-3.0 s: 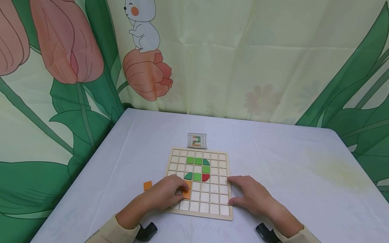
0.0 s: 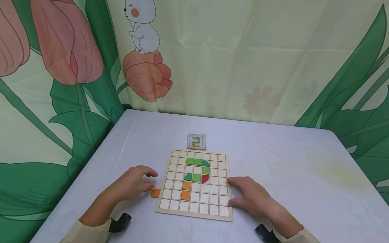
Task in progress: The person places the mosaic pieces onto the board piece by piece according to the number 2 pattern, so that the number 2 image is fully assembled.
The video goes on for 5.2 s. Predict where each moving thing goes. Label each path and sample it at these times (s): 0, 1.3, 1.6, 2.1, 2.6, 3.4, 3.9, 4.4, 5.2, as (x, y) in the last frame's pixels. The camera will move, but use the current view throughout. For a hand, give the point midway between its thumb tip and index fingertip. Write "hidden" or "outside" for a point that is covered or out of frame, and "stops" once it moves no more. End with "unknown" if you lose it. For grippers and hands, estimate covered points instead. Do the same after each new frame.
orange square tile: hidden (147, 186) (148, 186) (149, 185) (151, 180) (160, 179) (170, 181) (177, 184) (186, 188)
left hand: (156, 183) (150, 189) (150, 189) (151, 187) (153, 183) (164, 181) (173, 183) (180, 186) (188, 190)

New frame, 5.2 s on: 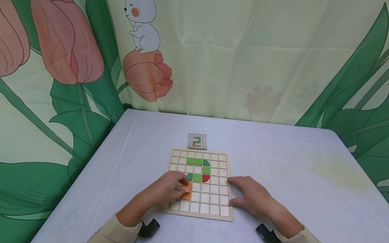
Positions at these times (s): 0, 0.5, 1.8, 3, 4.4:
orange square tile: (187, 188) (190, 191) (195, 196) stops
left hand: (189, 190) (193, 194) (198, 198) (198, 196) (189, 182)

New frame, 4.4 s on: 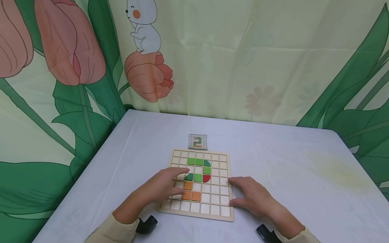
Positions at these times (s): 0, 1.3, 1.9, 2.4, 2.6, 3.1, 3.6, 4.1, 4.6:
orange square tile: (157, 192) (157, 192) (158, 192) (158, 189) (157, 189) (157, 185) (167, 182) (183, 186) (193, 190)
left hand: (189, 182) (166, 187) (161, 194) (160, 192) (159, 191) (159, 187) (170, 184) (184, 188) (195, 191)

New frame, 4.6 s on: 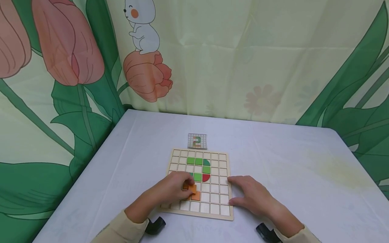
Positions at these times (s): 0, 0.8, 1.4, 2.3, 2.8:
orange square tile: (192, 190) (201, 195) (204, 195) stops
left hand: (195, 191) (203, 198) (206, 198) (208, 199) (209, 199)

